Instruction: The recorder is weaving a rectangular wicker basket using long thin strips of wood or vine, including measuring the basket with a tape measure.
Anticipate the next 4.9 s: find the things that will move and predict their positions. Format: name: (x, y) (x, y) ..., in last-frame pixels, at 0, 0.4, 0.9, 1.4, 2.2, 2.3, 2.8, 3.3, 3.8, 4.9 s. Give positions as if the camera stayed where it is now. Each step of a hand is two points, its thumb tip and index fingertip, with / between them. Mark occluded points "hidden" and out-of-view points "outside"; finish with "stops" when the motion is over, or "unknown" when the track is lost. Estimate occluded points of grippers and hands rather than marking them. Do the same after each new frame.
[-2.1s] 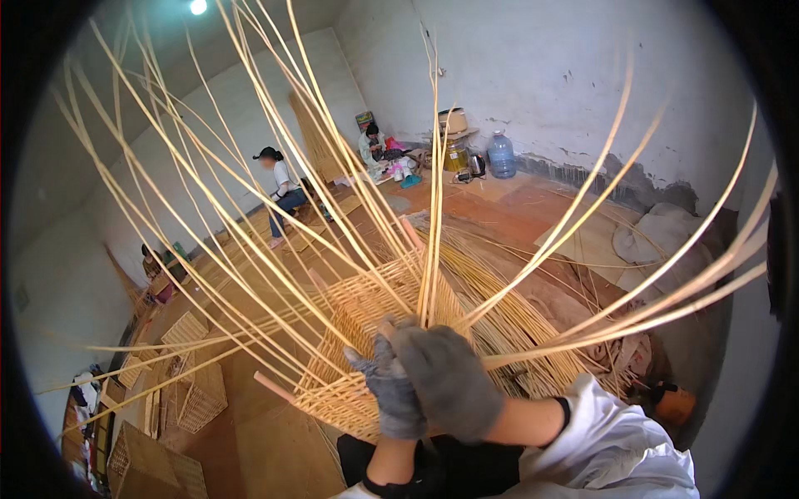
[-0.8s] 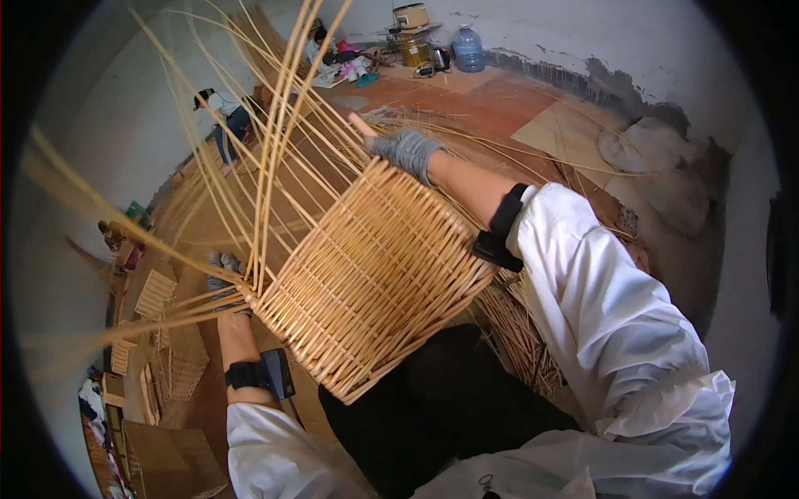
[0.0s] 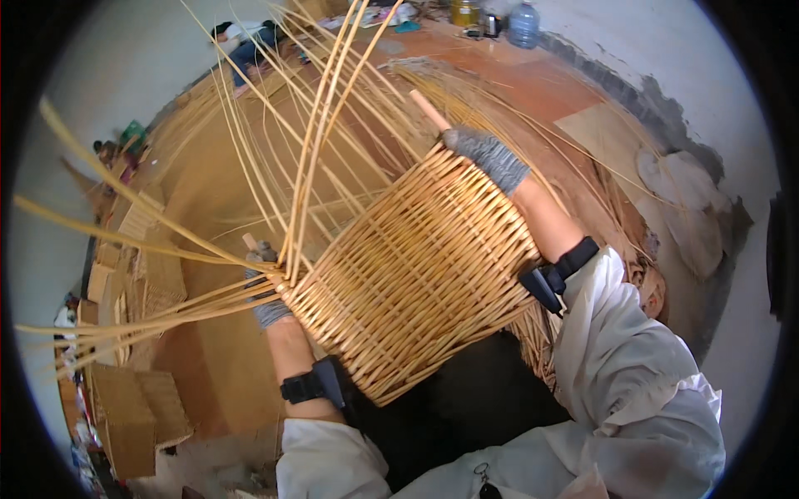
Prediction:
unfinished rectangular wicker basket: (406, 272) (387, 244) (432, 265) (410, 264) (408, 258) (406, 256) (394, 261) (380, 262) (402, 254) (409, 250)
left hand: (250, 254)/(262, 248) (199, 249)/(206, 229) (374, 288)/(355, 276) (342, 257)/(328, 254) (352, 231)/(347, 227) (356, 228)/(350, 223) (356, 223)/(350, 218) (343, 261)/(327, 254) (367, 227)/(359, 231) (377, 209)/(353, 225)
right hand: (443, 137)/(435, 147) (410, 98)/(408, 96) (495, 174)/(492, 182) (378, 188)/(366, 181) (379, 181)/(379, 180) (378, 161)/(382, 162) (331, 158)/(325, 148) (363, 197)/(369, 196) (418, 180)/(418, 183) (413, 167)/(414, 170)

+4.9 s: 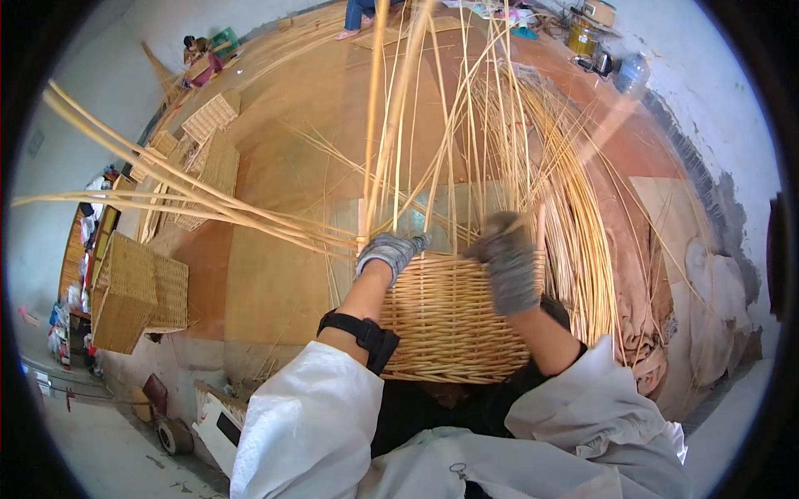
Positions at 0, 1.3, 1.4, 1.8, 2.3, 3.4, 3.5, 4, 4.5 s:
unfinished rectangular wicker basket: (449, 314) (466, 309) (459, 312) (466, 310) (470, 305) (424, 324) (421, 324) (393, 337) (435, 304)
left hand: (428, 244)/(393, 246) (472, 232)/(448, 237) (470, 246)/(455, 249) (486, 218)/(467, 213) (539, 242)/(514, 255) (401, 281)/(381, 255) (404, 275)/(382, 248) (382, 284)/(367, 261) (380, 261)/(369, 240)
right hand: (494, 222)/(494, 226) (480, 156)/(482, 131) (484, 165)/(496, 149) (538, 228)/(543, 223) (536, 163)/(536, 163) (335, 244)/(351, 231) (334, 219)/(355, 213) (342, 303)/(362, 288) (456, 256)/(461, 253)

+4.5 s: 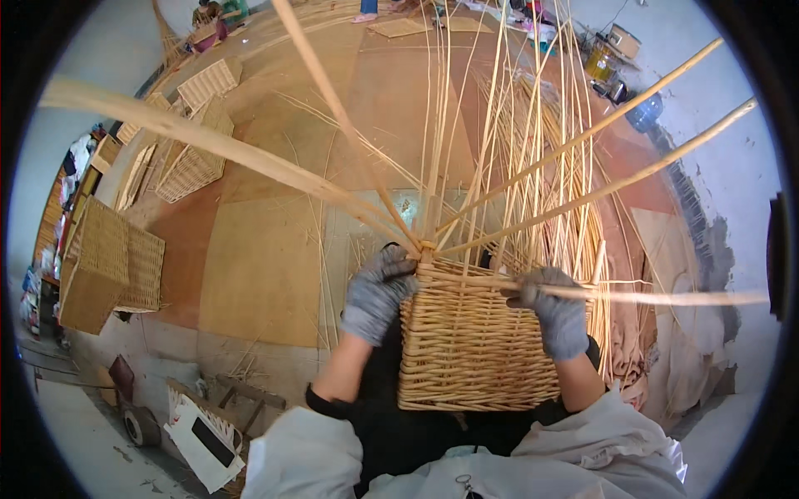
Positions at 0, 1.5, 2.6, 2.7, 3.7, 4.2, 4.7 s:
unfinished rectangular wicker basket: (481, 337) (493, 349) (468, 335) (471, 336) (487, 341) (492, 338) (499, 340)
left hand: (410, 279)/(395, 252) (454, 311)/(452, 303) (401, 249)/(405, 244) (415, 253)/(412, 250) (451, 324)/(418, 291) (494, 272)/(469, 271) (490, 271)/(459, 268)
right hand: (519, 289)/(521, 285) (512, 241)/(501, 251) (438, 199)/(433, 209) (433, 201)/(434, 210) (556, 248)/(550, 253) (518, 181)/(522, 160) (555, 225)/(552, 223)

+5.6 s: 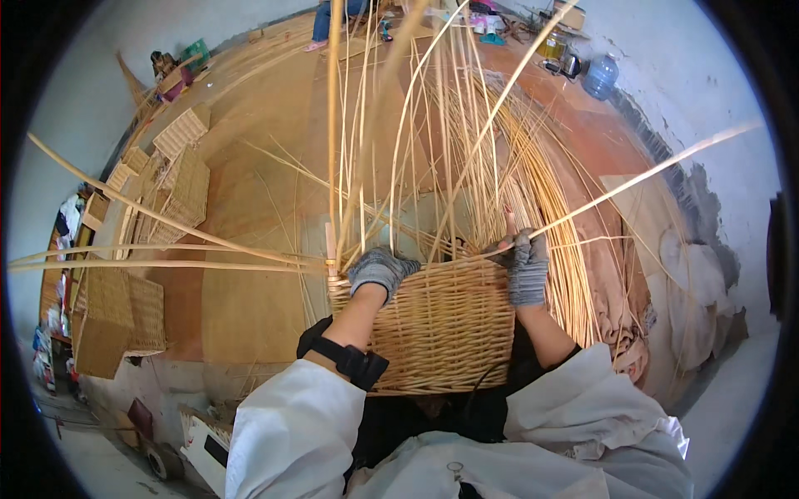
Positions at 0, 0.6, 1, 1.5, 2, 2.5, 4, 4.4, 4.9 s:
unfinished rectangular wicker basket: (434, 324) (448, 323) (441, 323) (450, 311) (444, 319) (425, 325) (419, 328) (409, 326) (428, 323)
left hand: (417, 270)/(396, 264) (434, 237)/(405, 210) (442, 232)/(441, 222) (480, 247)/(453, 261) (478, 258)/(448, 262) (490, 247)/(456, 250) (381, 273)/(373, 270) (368, 256)/(357, 263) (394, 257)/(364, 256)
right hand: (519, 230)/(517, 235) (526, 241)/(518, 249) (527, 242)/(523, 244) (487, 187)/(475, 166) (558, 196)/(550, 192) (532, 232)/(529, 236) (440, 245)/(438, 255) (380, 198)/(384, 169) (479, 227)/(476, 228)

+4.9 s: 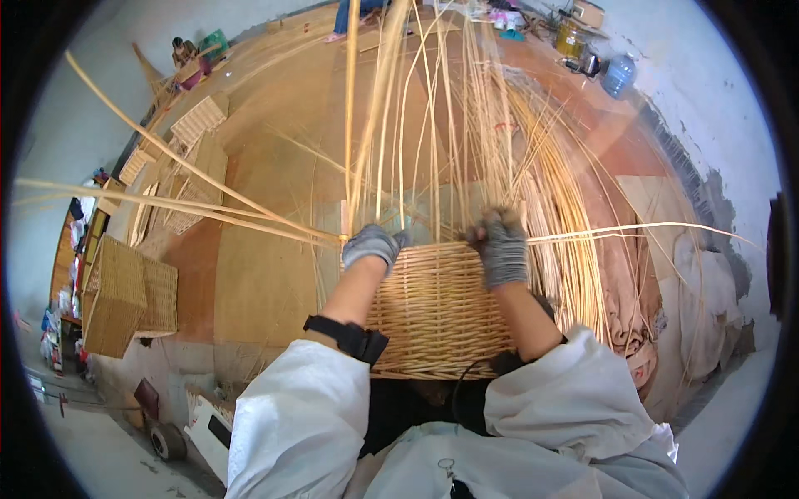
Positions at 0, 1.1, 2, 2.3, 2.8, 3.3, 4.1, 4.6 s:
unfinished rectangular wicker basket: (437, 309) (452, 309) (449, 302) (455, 297) (447, 299) (466, 295) (439, 324) (388, 320)
left hand: (405, 241)/(376, 240) (476, 238)/(444, 243) (533, 238)/(511, 204) (545, 280)/(533, 230) (613, 259)/(602, 256) (466, 210)/(460, 209) (354, 256)/(349, 240) (317, 260)/(326, 249)
right hand: (492, 213)/(489, 214) (527, 206)/(538, 198) (567, 201)/(568, 201) (593, 246)/(593, 245) (567, 216)/(559, 200) (514, 248)/(520, 234) (494, 233)/(498, 208) (367, 248)/(379, 240)

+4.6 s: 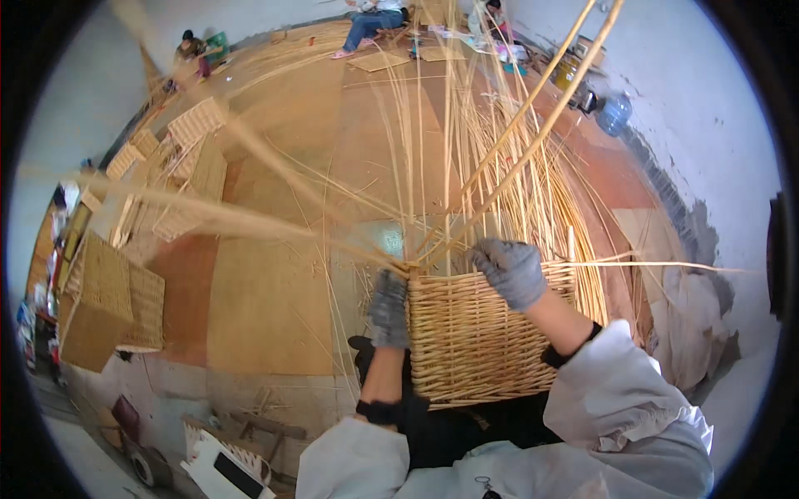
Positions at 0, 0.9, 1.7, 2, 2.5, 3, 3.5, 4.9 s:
unfinished rectangular wicker basket: (484, 337) (488, 358) (499, 323) (504, 322) (486, 326) (491, 326) (506, 328) (532, 322)
left hand: (398, 276)/(400, 266) (437, 306)/(416, 287) (460, 257)/(440, 252) (472, 271)/(444, 256) (448, 269)/(437, 260) (441, 278)/(431, 272) (460, 249)/(444, 235) (522, 260)/(490, 265)
right hand: (473, 264)/(480, 257) (464, 345)/(463, 333) (529, 272)/(527, 274) (491, 302)/(484, 297) (460, 221)/(453, 204) (534, 234)/(530, 236) (537, 241)/(532, 241) (592, 226)/(585, 227)

